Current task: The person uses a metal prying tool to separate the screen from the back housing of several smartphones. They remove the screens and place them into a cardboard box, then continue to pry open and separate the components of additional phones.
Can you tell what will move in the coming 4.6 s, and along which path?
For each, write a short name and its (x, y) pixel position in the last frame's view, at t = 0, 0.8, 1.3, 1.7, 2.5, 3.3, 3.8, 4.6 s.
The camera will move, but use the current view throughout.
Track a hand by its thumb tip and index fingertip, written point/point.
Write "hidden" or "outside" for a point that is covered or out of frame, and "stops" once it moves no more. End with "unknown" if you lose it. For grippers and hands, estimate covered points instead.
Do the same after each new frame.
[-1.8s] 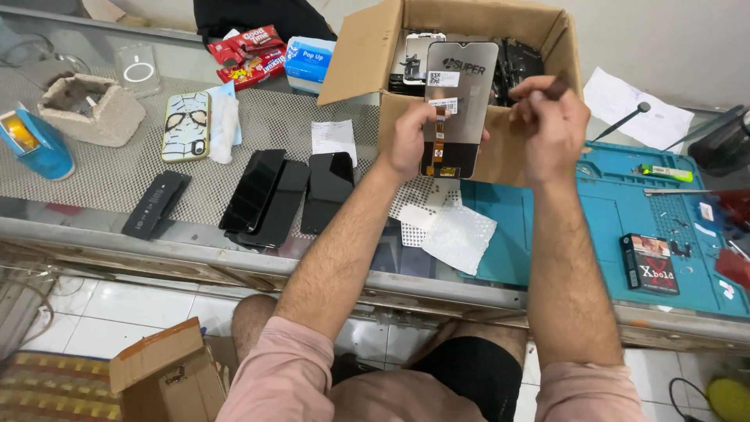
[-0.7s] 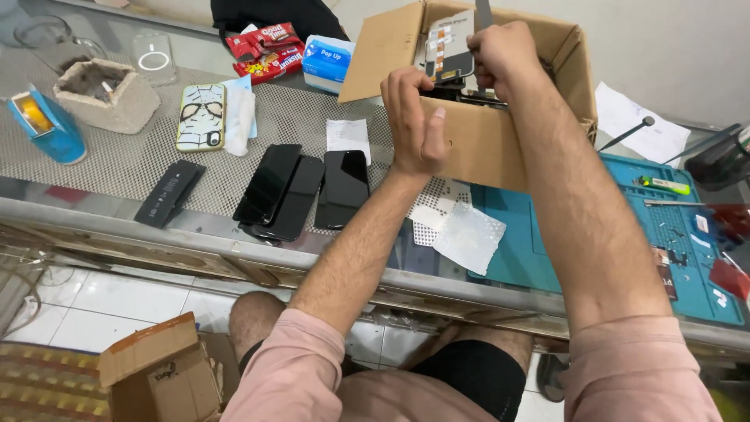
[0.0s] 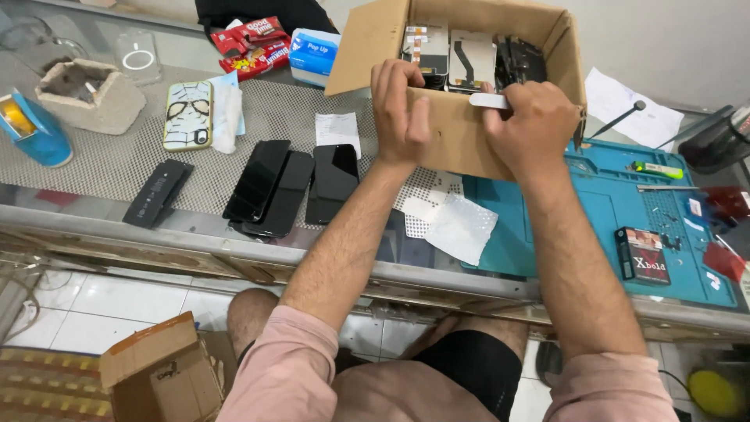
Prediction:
flat metal prying tool: (492, 102) (492, 103) (495, 105) (588, 94) (555, 97) (509, 123) (547, 98) (582, 57)
black phone screen with metal backplate: (333, 183) (333, 183) (336, 160) (430, 112) (478, 77) (468, 83) (475, 86) (485, 90)
left hand: (422, 99)/(418, 93) (369, 184)/(326, 172) (347, 167)/(320, 181) (385, 98)/(433, 102) (430, 52)/(496, 63) (416, 76)/(427, 58) (450, 82)/(477, 87) (475, 85)/(486, 71)
right hand: (491, 91)/(510, 113) (489, 90)/(510, 117) (495, 100)/(507, 110) (575, 105)/(576, 100) (551, 93)/(537, 78) (491, 117)/(494, 114) (538, 90)/(533, 84) (560, 52)/(555, 45)

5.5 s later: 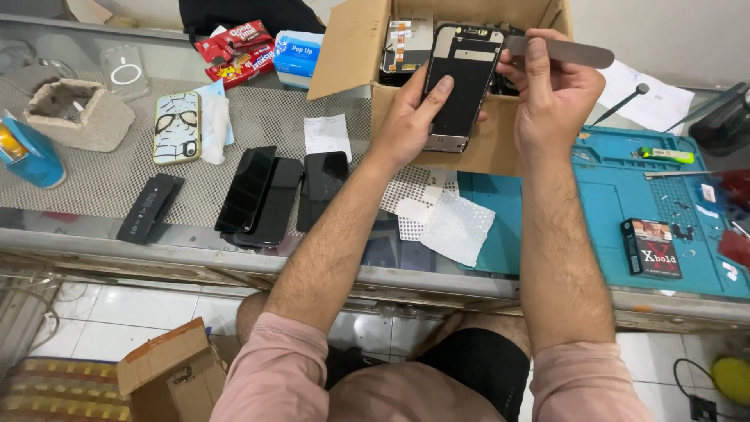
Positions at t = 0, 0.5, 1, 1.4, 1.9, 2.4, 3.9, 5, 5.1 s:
flat metal prying tool: (559, 52) (557, 52) (561, 55) (555, 57) (545, 62) (555, 58) (540, 59) (560, 55) (545, 61)
left hand: (450, 81)/(462, 61) (450, 82)/(463, 59) (451, 83)/(463, 62) (452, 85)/(463, 64) (454, 86)/(465, 71) (452, 83)/(463, 64) (456, 84)/(467, 69) (422, 93)/(445, 90) (422, 92)/(448, 76)
right hand: (534, 42)/(527, 35) (532, 43)/(526, 36) (534, 45)/(527, 39) (529, 47)/(522, 42) (520, 50)/(514, 46) (527, 48)/(519, 45) (513, 51)/(508, 44) (535, 44)/(526, 26) (515, 48)/(510, 29)

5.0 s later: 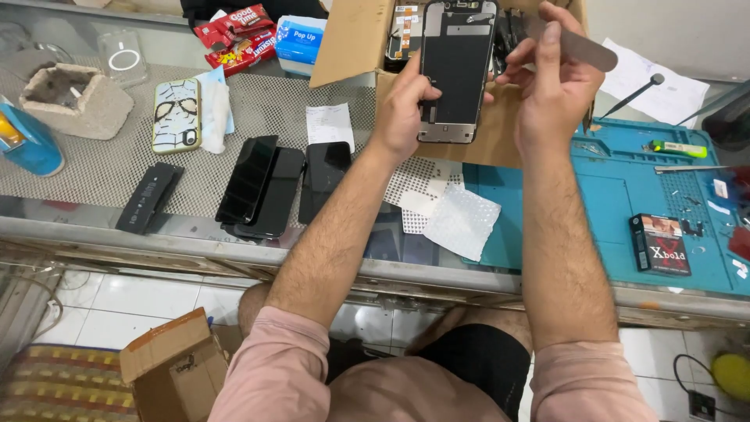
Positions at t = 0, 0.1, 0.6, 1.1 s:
flat metal prying tool: (573, 45) (557, 51) (582, 69) (626, 22)
black phone screen with metal backplate: (455, 73) (454, 73) (507, 57) (539, 18)
left hand: (428, 84)/(451, 80) (427, 82)/(455, 66) (443, 83)/(446, 48) (364, 160)/(363, 153)
right hand: (547, 32)/(538, 14) (526, 36)/(520, 16) (546, 34)/(549, 28) outside

